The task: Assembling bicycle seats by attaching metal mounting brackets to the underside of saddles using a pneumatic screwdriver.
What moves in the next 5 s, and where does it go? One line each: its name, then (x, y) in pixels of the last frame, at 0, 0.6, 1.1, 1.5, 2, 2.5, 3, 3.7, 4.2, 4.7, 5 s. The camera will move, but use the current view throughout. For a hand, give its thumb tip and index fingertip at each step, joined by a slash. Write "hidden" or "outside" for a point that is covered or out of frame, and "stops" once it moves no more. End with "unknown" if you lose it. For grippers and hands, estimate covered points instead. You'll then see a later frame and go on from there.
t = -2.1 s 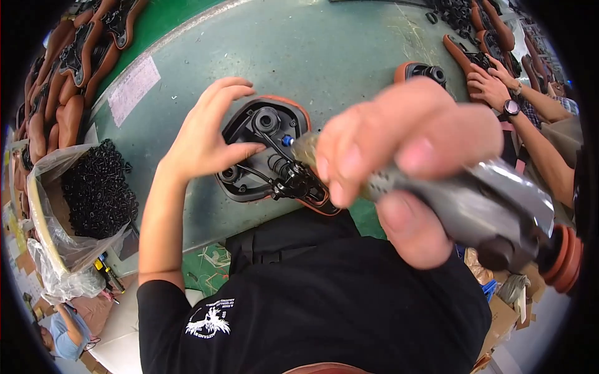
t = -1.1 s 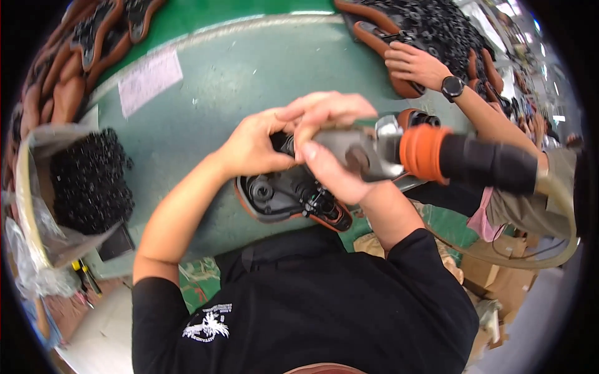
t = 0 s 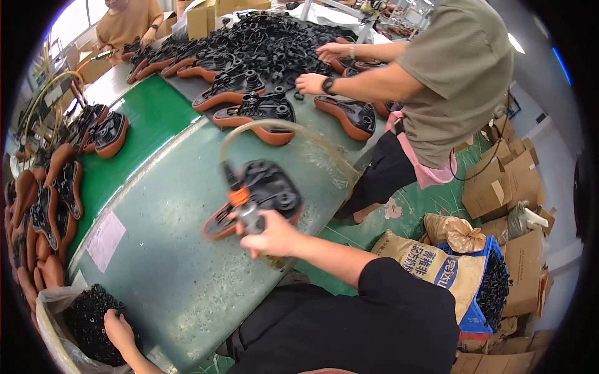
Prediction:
pneumatic screwdriver: (251, 220) (300, 237) (281, 270) (250, 267) (226, 268) (186, 283) (172, 302) (181, 285) (233, 261) (231, 260) (214, 299)
brown and black bicycle saddle: (260, 196) (207, 261) (207, 261) (207, 261) (207, 267) (206, 267) (213, 274) (219, 273) (217, 268) stops
left hand: (120, 317)/(115, 315) (181, 309)/(178, 301) (214, 305)/(215, 297) (198, 288)/(164, 260) (201, 274)/(172, 258) (195, 269)/(184, 262) (199, 267)/(184, 262) (208, 275)/(190, 265) (124, 305)/(119, 308) (133, 297)/(132, 300) (203, 295)/(203, 288)
right hand: (245, 243)/(234, 228) (267, 276)/(256, 249) (237, 315)/(222, 292) (257, 285)/(242, 256) (222, 282)/(198, 262) (182, 293)/(161, 281) (175, 309)/(160, 297) (179, 297)/(162, 286) (219, 274)/(209, 254) (231, 271)/(217, 245) (224, 313)/(205, 284)

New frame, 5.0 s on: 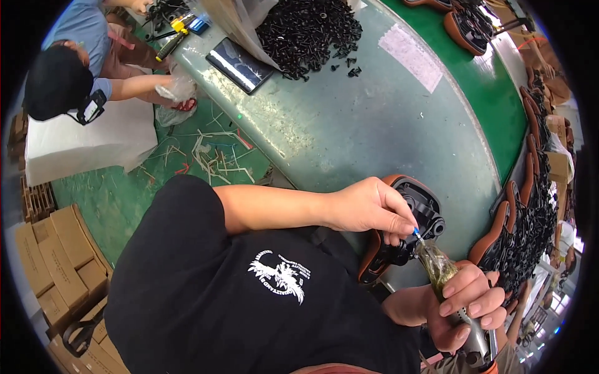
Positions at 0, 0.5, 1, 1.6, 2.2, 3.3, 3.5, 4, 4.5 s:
pneumatic screwdriver: (465, 323) (472, 332) (473, 345) (472, 298) (480, 279) (442, 321) (437, 310) (419, 258) (427, 293)
brown and black bicycle saddle: (404, 224) (404, 224) (399, 224) (386, 228) (395, 236) (481, 42) stops
brown and black bicycle saddle: hidden (464, 287) (464, 287) (464, 287) (464, 287) (469, 293) (467, 284) (443, 224) (445, 219)
left hand: (404, 230)/(410, 230) (394, 249)/(407, 244) (413, 211)/(445, 214) (412, 229)/(431, 218) (418, 234)/(430, 218) (434, 69)/(436, 52) (340, 65)/(342, 48) (358, 82)/(358, 78) (390, 165)/(399, 160)
right hand: (456, 334)/(480, 321) (456, 331)/(478, 322) (463, 326)/(484, 327) (460, 266)/(478, 265) (468, 255)/(487, 247) (438, 302)/(445, 300) (432, 294)/(439, 293) (397, 264)/(404, 254) (418, 271)/(434, 270)

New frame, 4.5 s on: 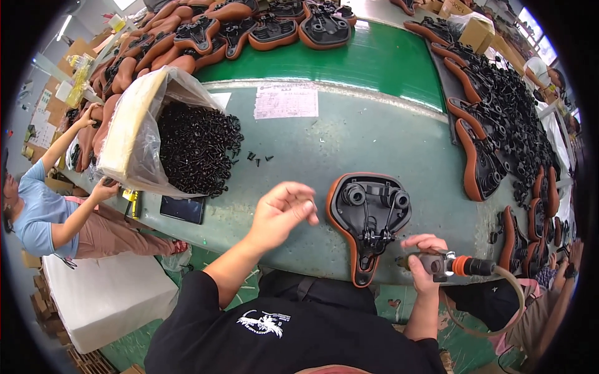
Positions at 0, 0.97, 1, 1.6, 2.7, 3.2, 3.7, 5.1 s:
pneumatic screwdriver: (432, 265) (446, 298) (449, 299) (466, 262) (383, 199) (461, 264) (475, 284) (449, 239)
brown and black bicycle saddle: (368, 217) (368, 217) (368, 217) (369, 217) (361, 224) (366, 227) (366, 227) (362, 241)
left hand: (305, 205)/(309, 196) (355, 262)/(364, 261) (354, 263)/(365, 256) (348, 208)/(350, 176) (362, 207)/(354, 187) (283, 154)/(279, 152) (362, 253)/(373, 242) (375, 225)/(382, 206)
right hand: (409, 255)/(422, 243) (427, 323)/(451, 294) (426, 324)/(450, 296) (436, 266)/(461, 235) (348, 194)/(352, 183) (443, 266)/(457, 243) (457, 303)/(481, 277) (407, 224)/(419, 214)

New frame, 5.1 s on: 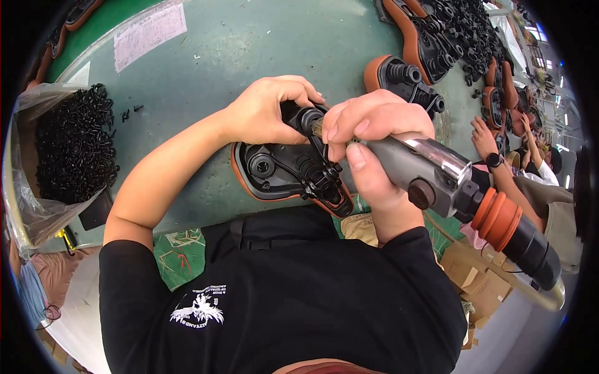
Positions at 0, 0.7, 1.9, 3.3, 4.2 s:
pneumatic screwdriver: (416, 168) (386, 119) (410, 155) (454, 257) (393, 210)
brown and black bicycle saddle: (288, 164) (292, 160) outside hidden hidden
brown and black bicycle saddle: (402, 84) (402, 84) (393, 104) (301, 134) (293, 140)
left hand: (299, 139)/(302, 112) (302, 133)/(304, 109) (145, 104)/(139, 100) (277, 184)/(288, 175) (283, 125)/(272, 106)
right hand: (340, 147)/(358, 132) (320, 115)/(327, 82) (383, 154)/(389, 145) (408, 296)/(454, 255) (319, 189)/(340, 165)

